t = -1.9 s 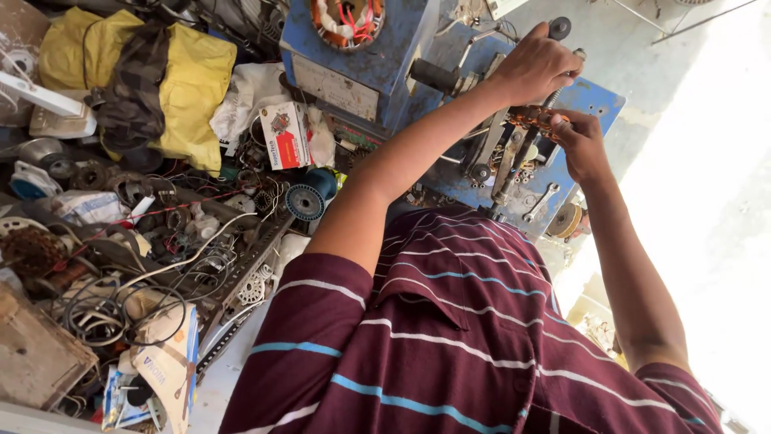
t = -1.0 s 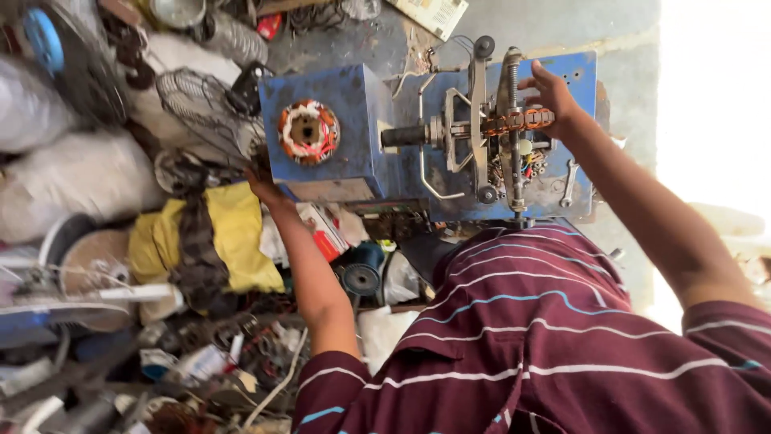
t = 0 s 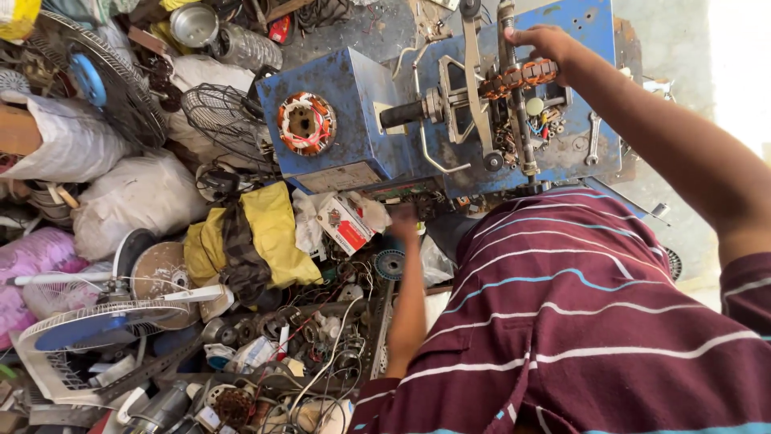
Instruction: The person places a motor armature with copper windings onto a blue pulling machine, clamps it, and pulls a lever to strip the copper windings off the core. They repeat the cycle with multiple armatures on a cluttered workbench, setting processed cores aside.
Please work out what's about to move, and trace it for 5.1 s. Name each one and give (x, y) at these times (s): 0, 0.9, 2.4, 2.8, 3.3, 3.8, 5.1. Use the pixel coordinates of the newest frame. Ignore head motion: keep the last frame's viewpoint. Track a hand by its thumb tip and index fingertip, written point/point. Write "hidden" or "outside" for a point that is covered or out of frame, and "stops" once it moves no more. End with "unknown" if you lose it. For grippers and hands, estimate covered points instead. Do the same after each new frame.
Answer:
copper-wound armature on a steel shaft: (520, 77) (531, 65) (513, 82) (516, 82) (517, 87) (518, 77) (516, 84)
left hand: (398, 201)/(390, 199) (326, 191)/(332, 183) (278, 153)/(290, 145) (278, 152)/(289, 143) (279, 150)/(288, 141) (280, 139)/(294, 140) (285, 141)/(298, 162)

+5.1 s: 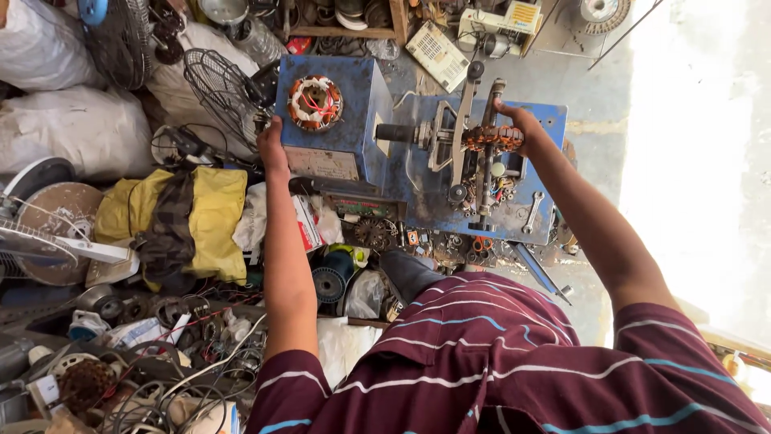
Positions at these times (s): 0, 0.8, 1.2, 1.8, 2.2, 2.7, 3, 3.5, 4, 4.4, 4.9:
left hand: (274, 116)/(277, 141) (276, 121)/(281, 139) (277, 119)/(283, 138) (276, 121)/(283, 138) (276, 121)/(287, 127) (276, 120)/(287, 131) (276, 121)/(287, 130) (277, 121)/(284, 139) (275, 121)/(283, 138) (275, 121)/(284, 137) (275, 122)/(286, 130)

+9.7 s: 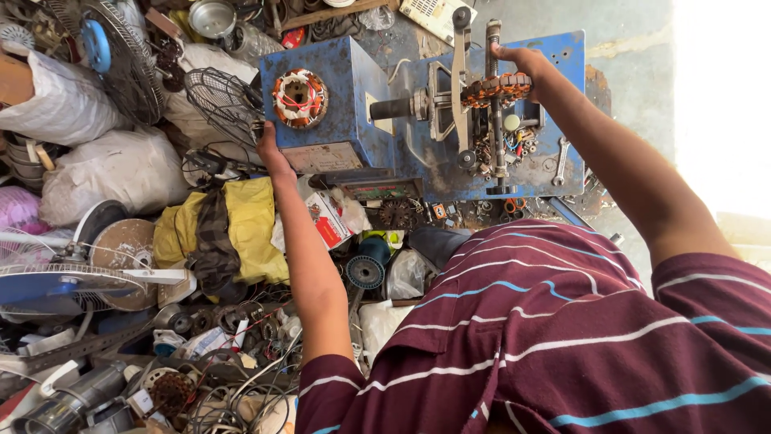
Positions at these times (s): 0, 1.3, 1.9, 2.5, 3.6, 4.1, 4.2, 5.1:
copper-wound armature on a steel shaft: (498, 89) (497, 89) (501, 92) (529, 93) stops
left hand: (266, 123)/(278, 120) (265, 123)/(277, 121) (268, 123)/(279, 122) (268, 126)/(279, 134) (510, 116)/(503, 115) (521, 67)/(511, 62) (519, 63)/(509, 60) (504, 49)/(500, 53)
right hand: (493, 45)/(503, 63) (494, 44)/(502, 61) (522, 48)/(521, 60) (517, 116)/(540, 87) (526, 102)/(526, 85) (508, 128)/(515, 97) (485, 150)/(484, 134) (556, 71)/(554, 75)

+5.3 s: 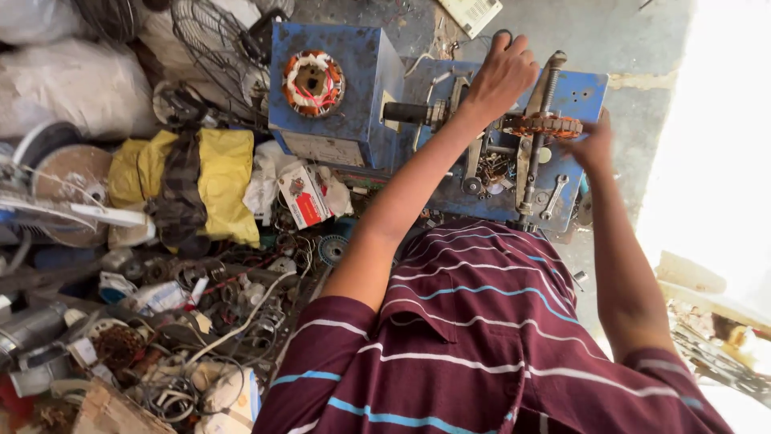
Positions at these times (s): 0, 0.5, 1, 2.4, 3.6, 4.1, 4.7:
copper-wound armature on a steel shaft: (545, 125) (527, 132) (510, 129) (564, 126) (547, 112) (543, 111) (538, 94)
metal clamp lever with black knobs: (482, 115) (475, 120) (471, 122) (527, 92) stops
left hand: (519, 69)/(516, 79) (525, 65)/(521, 67) (527, 64)/(529, 58) (262, 94)/(277, 95) (278, 125)/(278, 127) (293, 160)/(291, 160) (384, 174)/(382, 173)
right hand: (563, 132)/(566, 125) (553, 122)/(550, 121) (517, 126)/(516, 122) (597, 66)/(570, 87) (520, 128)/(549, 102) (521, 122)/(545, 99) (553, 52)/(555, 60)

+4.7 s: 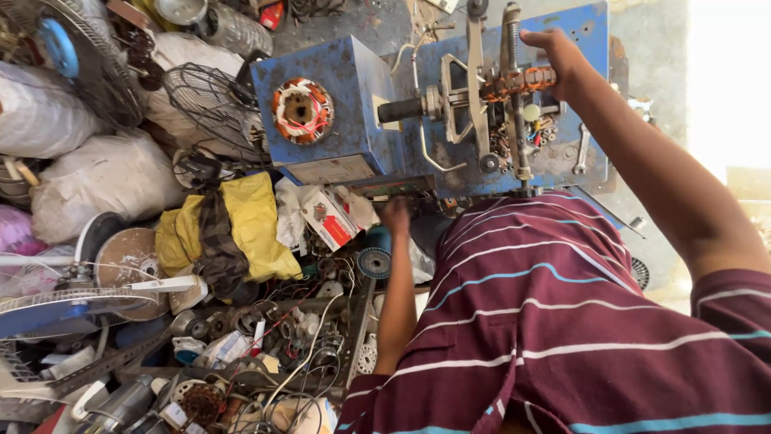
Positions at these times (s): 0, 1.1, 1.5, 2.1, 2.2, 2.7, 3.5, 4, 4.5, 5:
copper-wound armature on a steel shaft: (520, 82) (517, 94) (512, 95) (513, 95) (514, 93) (512, 85) stops
left hand: (399, 197)/(398, 196) (264, 183)/(275, 167) (265, 152)/(273, 142) (274, 149)/(281, 141) (275, 148)/(282, 142) (274, 142)/(286, 134) stops
right hand: (523, 38)/(530, 43) (505, 58)/(508, 67) (500, 60)/(503, 71) (501, 62)/(506, 77) (501, 61)/(509, 71) (500, 54)/(507, 48) stops

